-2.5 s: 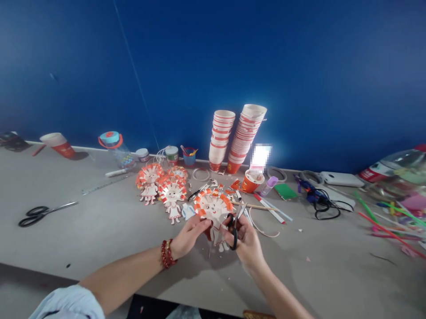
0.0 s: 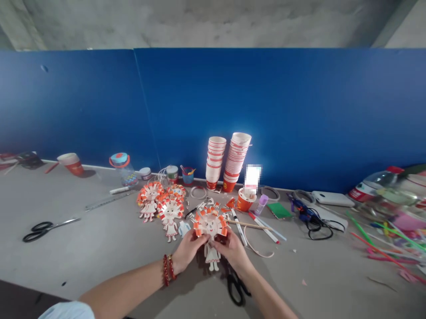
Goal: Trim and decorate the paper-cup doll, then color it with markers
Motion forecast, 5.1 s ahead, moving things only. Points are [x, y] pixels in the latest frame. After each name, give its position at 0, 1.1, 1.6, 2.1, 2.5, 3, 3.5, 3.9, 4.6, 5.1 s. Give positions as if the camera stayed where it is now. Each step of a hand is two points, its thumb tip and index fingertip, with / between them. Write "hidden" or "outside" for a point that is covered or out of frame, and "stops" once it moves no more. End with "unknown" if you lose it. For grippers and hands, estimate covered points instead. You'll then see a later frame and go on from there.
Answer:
left hand: [210, 234]/[212, 234] [210, 233]/[210, 229] [207, 233]/[207, 221] [208, 234]/[207, 223] [210, 232]/[211, 232] [208, 232]/[211, 231] [210, 233]/[211, 232] [206, 233]/[209, 229] [205, 233]/[207, 231] [205, 232]/[207, 226]
right hand: [212, 240]/[214, 227] [218, 232]/[216, 228] [218, 231]/[216, 232] [216, 233]/[217, 234] [216, 233]/[218, 236] [216, 234]/[216, 235] [216, 234]/[216, 234] [217, 233]/[218, 231] [217, 233]/[217, 235] [217, 233]/[215, 233]

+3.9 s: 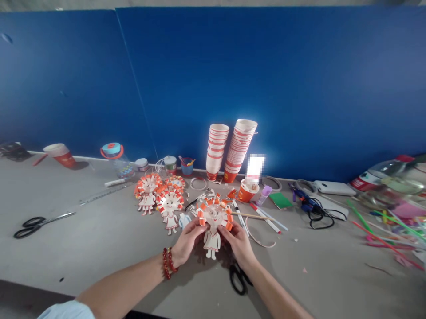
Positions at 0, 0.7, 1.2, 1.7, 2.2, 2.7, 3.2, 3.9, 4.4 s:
right hand: [219, 225]/[220, 223] [219, 226]/[219, 226] [219, 225]/[217, 225] [217, 227]/[217, 230] [215, 230]/[214, 229] [216, 230]/[214, 232] [215, 233]/[216, 239] [218, 228]/[218, 227] [222, 231]/[224, 211]

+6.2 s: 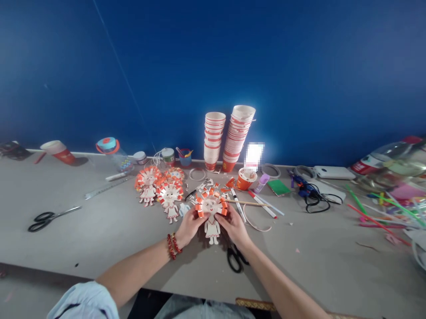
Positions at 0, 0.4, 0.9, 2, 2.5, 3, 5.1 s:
paper-cup doll with orange fringe: [211, 214] [210, 212] [210, 211] [211, 212] [207, 221] [199, 229] [193, 227]
left hand: [211, 213]/[210, 208] [207, 212]/[208, 205] [208, 213]/[208, 206] [210, 214]/[210, 212] [206, 220]/[205, 219] [197, 230]/[195, 231] unknown
right hand: [216, 215]/[218, 204] [217, 218]/[219, 207] [218, 219]/[218, 208] [221, 213]/[219, 205] [250, 208]/[248, 204] [243, 222]/[241, 221] [250, 216]/[249, 214]

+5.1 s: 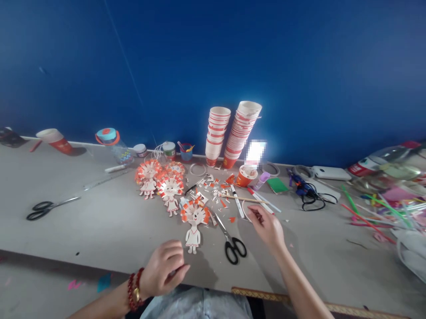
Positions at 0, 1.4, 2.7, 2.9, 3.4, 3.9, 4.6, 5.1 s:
paper-cup doll with orange fringe: [194, 223] [194, 223] [198, 217] [201, 214] [204, 206] [210, 208] [203, 208] [208, 213]
white acrylic marker with black tip: [238, 202] [239, 224] [229, 230] [220, 217] [224, 206] [232, 211] [238, 238] [238, 234]
black marker cap: [232, 187] [214, 220] [181, 209] [184, 206] hidden hidden hidden hidden
right hand: [250, 212]/[248, 209] [232, 220]/[232, 222] [218, 223]/[215, 209] [209, 215]/[212, 199] [213, 202]/[221, 190] [216, 202]/[223, 192] [221, 225]/[217, 220] [221, 225]/[221, 223]

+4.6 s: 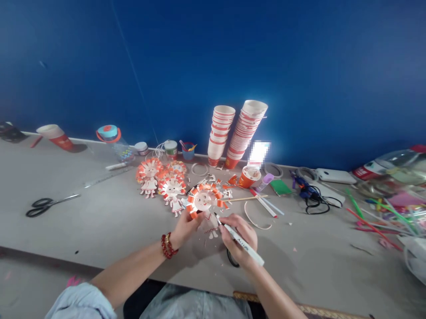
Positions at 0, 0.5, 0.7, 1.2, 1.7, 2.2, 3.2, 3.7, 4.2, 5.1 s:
paper-cup doll with orange fringe: [205, 209] [211, 215] [211, 216] [211, 217] [211, 217] [211, 217] [209, 212] [204, 215] stops
white acrylic marker with black tip: [242, 242] [242, 238] [243, 238] [240, 236] [239, 235] [239, 235] [254, 233] [245, 240] [240, 254] [221, 193]
black marker cap: hidden hidden hidden hidden hidden hidden hidden [205, 233] [214, 243] [213, 191]
left hand: [206, 211]/[201, 219] [211, 217]/[208, 220] [212, 219]/[209, 223] [211, 219]/[210, 221] [211, 219]/[209, 221] [211, 219]/[210, 221] [207, 219]/[196, 226] [204, 210]/[219, 221] [213, 218]/[225, 215] [217, 183]/[218, 183]
right hand: [224, 228]/[220, 223] [224, 227]/[223, 226] [224, 226]/[224, 224] [223, 226]/[222, 226] [222, 225]/[221, 226] [221, 226]/[221, 225] [236, 221]/[235, 220] [230, 233]/[224, 235] [221, 239]/[207, 246] [279, 212]/[279, 216]

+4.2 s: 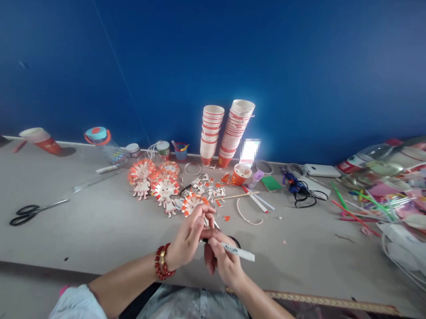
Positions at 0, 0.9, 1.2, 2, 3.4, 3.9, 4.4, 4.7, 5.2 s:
paper-cup doll with orange fringe: [196, 211] [196, 211] [196, 211] [196, 211] [206, 211] [205, 211] [205, 211] [206, 214] [206, 215]
white acrylic marker with black tip: [230, 249] [213, 191] [215, 194] [215, 194] hidden hidden hidden hidden hidden
black marker cap: [205, 240] [205, 190] hidden hidden hidden hidden hidden hidden hidden
white marker with red end: [256, 200] [260, 200] [260, 219] [281, 232] [229, 223] [239, 223] [233, 233] stops
red marker cap: [245, 189] [248, 190] [235, 220] [173, 217] [178, 219] stops
left hand: [203, 216]/[216, 212] [209, 182]/[210, 182] [243, 231]/[240, 213] [176, 216]/[173, 223] [206, 212]/[212, 216] unknown
right hand: [212, 236]/[199, 243] [269, 207]/[269, 210] [273, 214]/[271, 216] [260, 214]/[256, 211] [216, 209]/[223, 206] [231, 209]/[222, 200] [217, 224]/[219, 222] stops

